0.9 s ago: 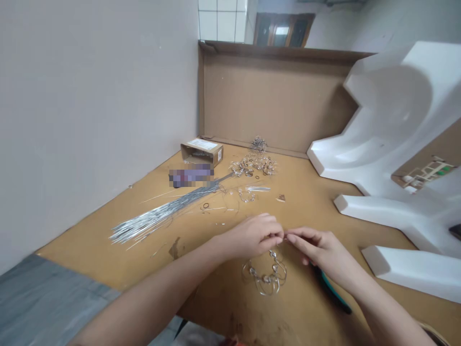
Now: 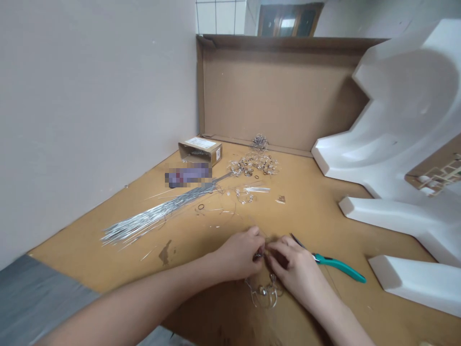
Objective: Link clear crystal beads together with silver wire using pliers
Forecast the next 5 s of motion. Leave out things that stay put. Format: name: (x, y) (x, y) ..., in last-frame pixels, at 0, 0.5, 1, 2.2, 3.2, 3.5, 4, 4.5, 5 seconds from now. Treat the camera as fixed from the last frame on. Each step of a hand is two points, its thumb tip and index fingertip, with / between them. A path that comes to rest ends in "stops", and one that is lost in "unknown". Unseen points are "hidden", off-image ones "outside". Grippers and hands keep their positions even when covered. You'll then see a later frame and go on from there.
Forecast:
left hand: (259, 260)/(261, 257) (261, 259)/(261, 257) (260, 253)/(265, 257) (261, 246)/(263, 253) (263, 246)/(264, 253) (263, 247)/(264, 253) (262, 246)/(264, 252) (264, 254)/(270, 251) (268, 248)/(276, 247)
right hand: (273, 254)/(266, 253) (273, 257)/(269, 260) (274, 256)/(271, 259) (285, 255)/(279, 262) (286, 251)/(282, 250) (291, 251)/(289, 254) (276, 257)/(270, 261) (276, 250)/(276, 258) (281, 246)/(279, 245)

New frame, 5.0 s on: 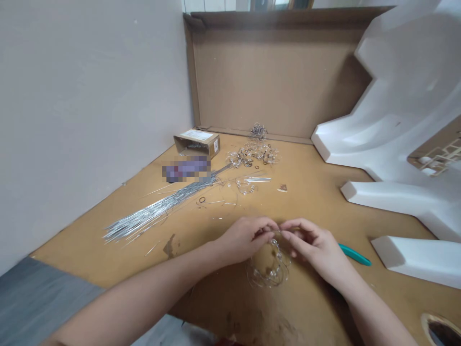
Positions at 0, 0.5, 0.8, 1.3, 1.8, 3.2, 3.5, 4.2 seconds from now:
ring of crystal beads and silver wire loops: (268, 262) (267, 264) (271, 265) (271, 270) (273, 275) (276, 266) (274, 262) (272, 265)
left hand: (273, 235)/(280, 234) (271, 231)/(278, 233) (272, 232)/(280, 235) (270, 243)/(269, 248) (274, 253)/(275, 254) (272, 238)/(273, 244) stops
right hand: (285, 233)/(283, 232) (280, 252)/(283, 247) (284, 246)/(284, 249) (285, 249)/(276, 237) (285, 250)/(273, 226) (295, 239)/(288, 230) (325, 268)/(330, 238) (368, 267)/(336, 246)

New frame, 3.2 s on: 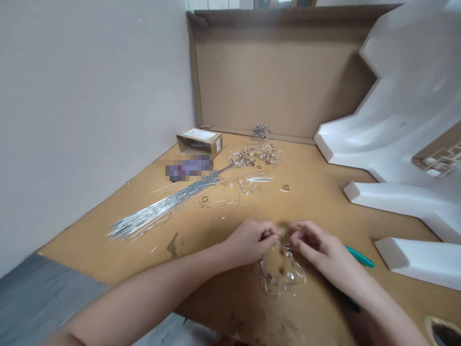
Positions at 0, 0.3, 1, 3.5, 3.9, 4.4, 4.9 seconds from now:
teal-handled needle-nose pliers: (350, 255) (350, 255) (350, 244) hidden hidden (335, 287) (329, 267)
left hand: (275, 239)/(276, 244) (274, 236)/(274, 242) (273, 237)/(275, 241) (275, 236)/(274, 238) (268, 247)/(275, 243) (271, 251)/(277, 248) (270, 251)/(278, 249)
right hand: (298, 240)/(291, 231) (328, 269)/(332, 239) (372, 269)/(340, 247) unknown

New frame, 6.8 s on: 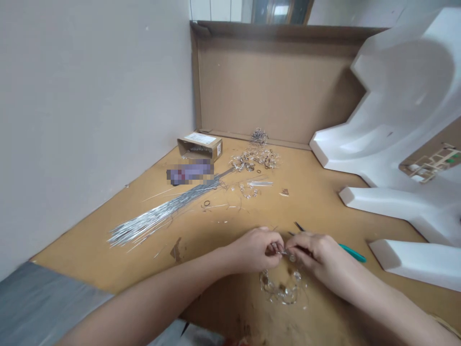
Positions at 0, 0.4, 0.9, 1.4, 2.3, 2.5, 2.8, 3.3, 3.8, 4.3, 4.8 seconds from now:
teal-handled needle-nose pliers: (341, 248) (341, 248) hidden hidden (320, 258) (320, 259) (322, 259) (325, 257) (326, 257) (328, 254) (333, 260)
ring of crystal beads and silver wire loops: (282, 277) (284, 280) (287, 252) (277, 255) (281, 259) (282, 259) (282, 259) (282, 260) stops
left hand: (275, 257)/(282, 256) (282, 262)/(286, 260) (279, 256)/(279, 250) (276, 241)/(276, 239) (283, 244)/(281, 241) (285, 243)/(281, 241) (283, 237)/(285, 243) (280, 244)/(284, 247) (283, 242)/(286, 246) (284, 241)/(286, 247) (288, 240)/(284, 244)

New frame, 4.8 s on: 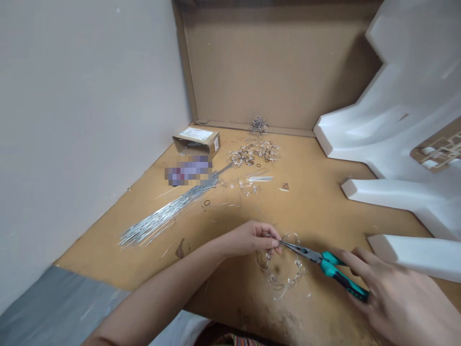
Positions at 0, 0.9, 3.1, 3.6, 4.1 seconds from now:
teal-handled needle-nose pliers: (328, 263) (328, 262) hidden (331, 251) (320, 242)
ring of crystal beads and silver wire loops: (282, 263) (283, 265) (285, 266) (275, 255) (272, 257)
left hand: (284, 244)/(281, 246) (283, 242)/(279, 243) (281, 241)/(278, 242) (276, 237)/(274, 239) (277, 236)/(274, 240)

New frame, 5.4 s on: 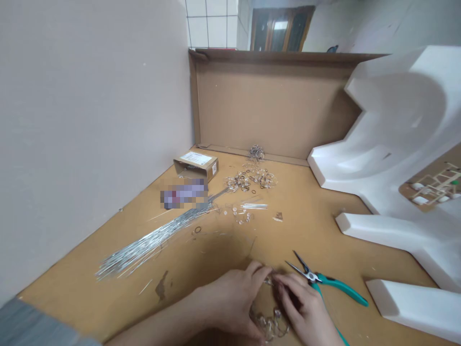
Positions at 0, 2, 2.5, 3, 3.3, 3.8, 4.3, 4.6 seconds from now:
ring of crystal beads and silver wire loops: (270, 312) hidden (268, 281) (263, 298) stops
short silver wire piece: hidden hidden (259, 197) (270, 211) (280, 225) (284, 253) (280, 261) (280, 265)
right hand: (282, 287)/(272, 279) (255, 204)/(254, 198) (260, 206)/(259, 202) unknown

